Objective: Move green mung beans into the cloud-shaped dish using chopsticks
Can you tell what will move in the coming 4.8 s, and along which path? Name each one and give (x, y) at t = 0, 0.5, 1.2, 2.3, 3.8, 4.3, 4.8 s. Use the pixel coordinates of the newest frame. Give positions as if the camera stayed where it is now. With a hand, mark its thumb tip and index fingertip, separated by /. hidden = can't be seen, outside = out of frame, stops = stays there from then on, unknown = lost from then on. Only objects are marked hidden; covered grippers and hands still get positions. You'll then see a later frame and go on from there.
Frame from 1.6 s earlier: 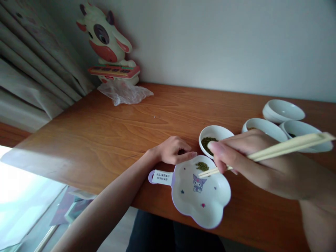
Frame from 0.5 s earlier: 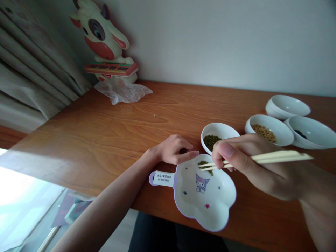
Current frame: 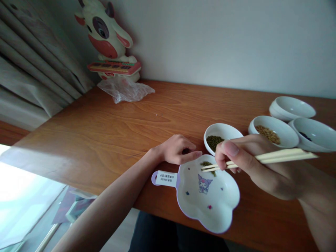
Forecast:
pair of pale wooden chopsticks: (252, 160) (250, 160) (271, 152) (253, 157) (273, 157) (255, 157) (251, 157)
right hand: (221, 153)/(230, 172) (218, 151)/(227, 173) (258, 126)/(251, 164) (221, 148)/(234, 170) (237, 143)/(241, 170) (226, 145)/(233, 170) (221, 143)/(230, 171)

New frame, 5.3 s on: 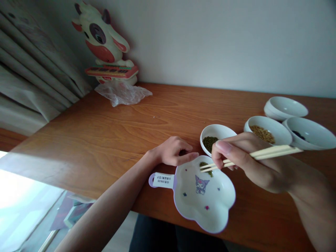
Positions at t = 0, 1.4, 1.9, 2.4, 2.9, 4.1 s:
pair of pale wooden chopsticks: (245, 157) (255, 156) (248, 158) (256, 158) (250, 165) (247, 165)
right hand: (214, 150)/(226, 172) (221, 148)/(232, 172) (219, 149)/(229, 169) (221, 151)/(231, 172) (216, 158)/(228, 177) (214, 160)/(226, 179)

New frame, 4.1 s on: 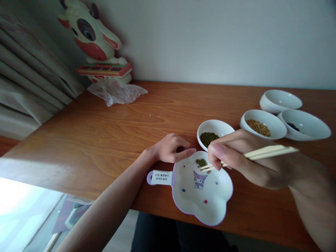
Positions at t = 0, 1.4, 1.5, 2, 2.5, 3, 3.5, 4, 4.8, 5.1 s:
pair of pale wooden chopsticks: (243, 157) (253, 157) (250, 158) (247, 160) (267, 146) (284, 126) (281, 159) (252, 163) (265, 156) (252, 157)
left hand: (193, 153)/(185, 159) (195, 153)/(182, 157) (194, 152)/(182, 157) (194, 152)/(181, 156) (195, 152)/(180, 156) (195, 152)/(179, 156) (194, 152)/(181, 157) stops
right hand: (210, 154)/(223, 172) (214, 155)/(234, 173) (215, 154)/(233, 174) (213, 158)/(232, 176) (264, 117)/(256, 152) (274, 103)/(259, 137) (279, 137)/(259, 165) (217, 159)/(228, 174) (233, 144)/(237, 168) (220, 154)/(231, 171)

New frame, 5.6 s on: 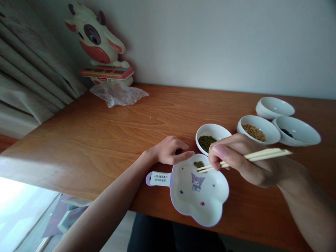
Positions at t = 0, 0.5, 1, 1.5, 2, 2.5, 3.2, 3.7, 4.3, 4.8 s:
pair of pale wooden chopsticks: (240, 159) (244, 163) (236, 165) (235, 164) (237, 162) (237, 163) (280, 135) (243, 158) (240, 156) (238, 158)
right hand: (212, 155)/(225, 173) (212, 157)/(222, 176) (206, 155)/(217, 176) (206, 154)/(217, 174) (207, 153)/(217, 174) (207, 153)/(218, 174) (283, 105)/(260, 140) (215, 151)/(223, 168) (213, 150)/(219, 168) (213, 151)/(218, 170)

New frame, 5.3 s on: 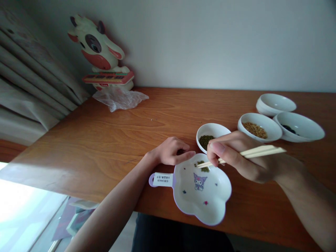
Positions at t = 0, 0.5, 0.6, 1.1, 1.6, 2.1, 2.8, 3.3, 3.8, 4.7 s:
pair of pale wooden chopsticks: (238, 155) (239, 156) (238, 156) (238, 157) (235, 157) (271, 129) (238, 159) (237, 158) (244, 158) (234, 159)
right hand: (211, 149)/(222, 169) (211, 150)/(218, 170) (211, 148)/(218, 169) (210, 154)/(220, 170) (209, 153)/(218, 170) (290, 97)/(261, 134) (211, 154)/(220, 169) (210, 153)/(220, 169) (218, 150)/(223, 169) (206, 152)/(215, 169)

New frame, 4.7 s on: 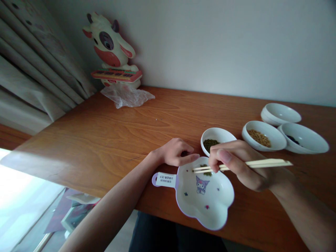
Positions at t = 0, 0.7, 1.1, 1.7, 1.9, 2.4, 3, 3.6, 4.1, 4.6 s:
pair of pale wooden chopsticks: (242, 165) (278, 140) (259, 158) (256, 159) (252, 161) (256, 162) (261, 164) (250, 169) (246, 169) (248, 167)
right hand: (214, 156)/(221, 174) (292, 112)/(264, 145) (227, 152)/(234, 169) (226, 153)/(239, 173) (222, 153)/(233, 172) (225, 153)/(232, 176) (227, 159)/(237, 180) (219, 163)/(229, 181) (216, 163)/(227, 180) (217, 163)/(230, 180)

